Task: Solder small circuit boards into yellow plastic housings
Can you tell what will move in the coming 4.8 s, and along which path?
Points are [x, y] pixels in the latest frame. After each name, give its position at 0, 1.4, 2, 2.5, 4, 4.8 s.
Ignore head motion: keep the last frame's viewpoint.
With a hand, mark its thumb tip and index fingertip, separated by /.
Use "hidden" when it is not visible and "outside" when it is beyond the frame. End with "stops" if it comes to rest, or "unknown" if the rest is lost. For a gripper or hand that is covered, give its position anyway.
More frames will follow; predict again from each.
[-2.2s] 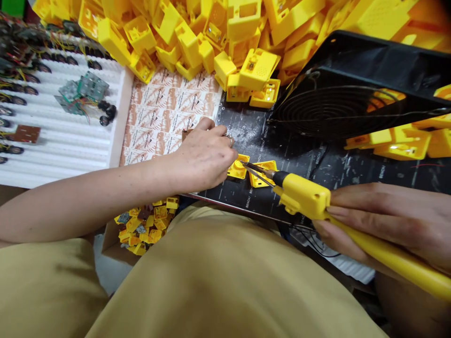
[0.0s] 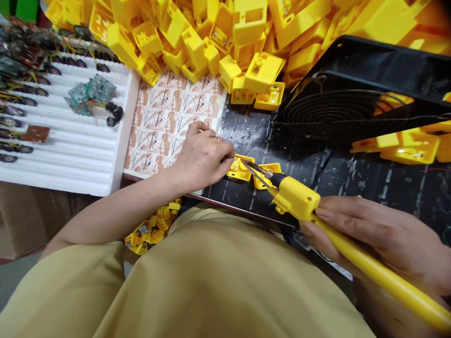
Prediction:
yellow soldering gun: [297, 199] [326, 188] [329, 173] [293, 200] [290, 196] [294, 197]
right hand: [302, 222]/[314, 227] [304, 228]/[352, 176] [287, 211]/[287, 192] [297, 217]/[305, 219] [302, 216]/[306, 202] [303, 218]/[306, 208]

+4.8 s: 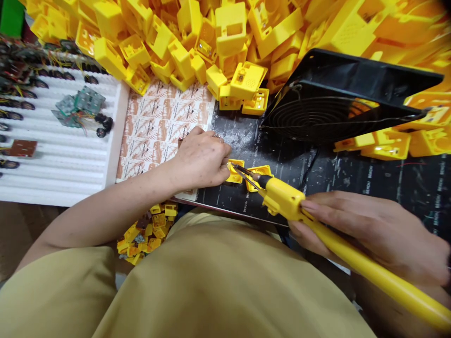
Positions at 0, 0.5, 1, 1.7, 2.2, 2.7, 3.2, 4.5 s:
yellow soldering gun: [283, 199] [299, 194] [318, 187] [270, 139] [251, 120] [311, 163] hidden [288, 180]
yellow plastic housing: [235, 171] [234, 171] [234, 171] [218, 192] stops
yellow plastic housing: [259, 178] [259, 178] [259, 178] [240, 158] [228, 144] [228, 156] stops
left hand: [225, 166]/[217, 166] [222, 165]/[217, 166] [222, 165]/[218, 166] [199, 164]/[202, 154] [199, 144]/[201, 146] [211, 151]/[216, 153] [209, 157]/[211, 159] [213, 155]/[209, 158]

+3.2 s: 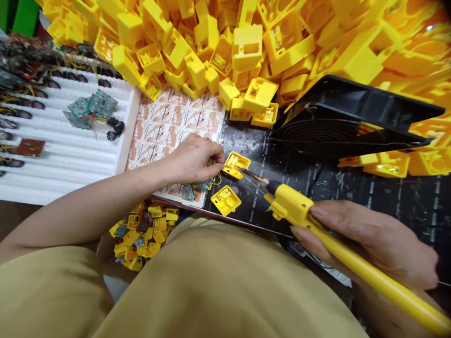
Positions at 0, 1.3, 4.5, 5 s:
left hand: [218, 165]/[219, 167] [222, 163]/[218, 166] [150, 181]/[160, 180] [259, 122]/[270, 100]

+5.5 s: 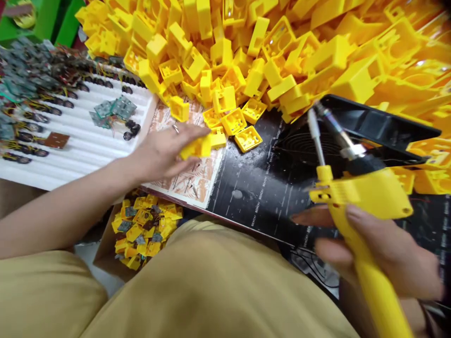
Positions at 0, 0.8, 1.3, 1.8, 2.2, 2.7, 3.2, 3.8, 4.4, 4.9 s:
yellow soldering gun: hidden [272, 175] [278, 174] [262, 183] [239, 179] [262, 172] [274, 184] [274, 177] [275, 174] [268, 182]
yellow plastic housing: [195, 148] [187, 168] [216, 184] [240, 190] stops
yellow plastic housing: hidden [250, 196] [254, 196] [242, 201] [233, 199] [250, 194] [260, 205] [260, 199] [261, 197] [258, 210]
small green circuit board: hidden hidden hidden hidden hidden hidden hidden outside [201, 103] [189, 179]
small brown circuit board: hidden hidden hidden hidden hidden hidden hidden [186, 93] [199, 108] [211, 120]
left hand: [203, 163]/[215, 139] [184, 168]/[195, 151] [206, 187]/[229, 185] [203, 230]/[215, 225] [169, 220]/[173, 211] [146, 202]/[150, 200] [119, 107]/[116, 103] outside [193, 114]/[208, 79] [194, 185]/[189, 169]

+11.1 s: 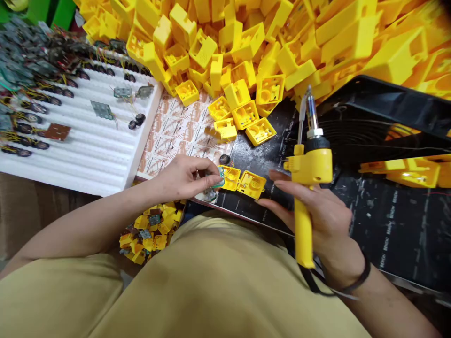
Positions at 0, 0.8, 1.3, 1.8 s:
yellow soldering gun: [311, 167] hidden hidden [313, 220]
small green circuit board: [218, 178] [229, 161] hidden hidden
left hand: [220, 180]/[218, 182] [234, 179]/[238, 180] [248, 176]/[238, 178] [246, 173]/[237, 174]

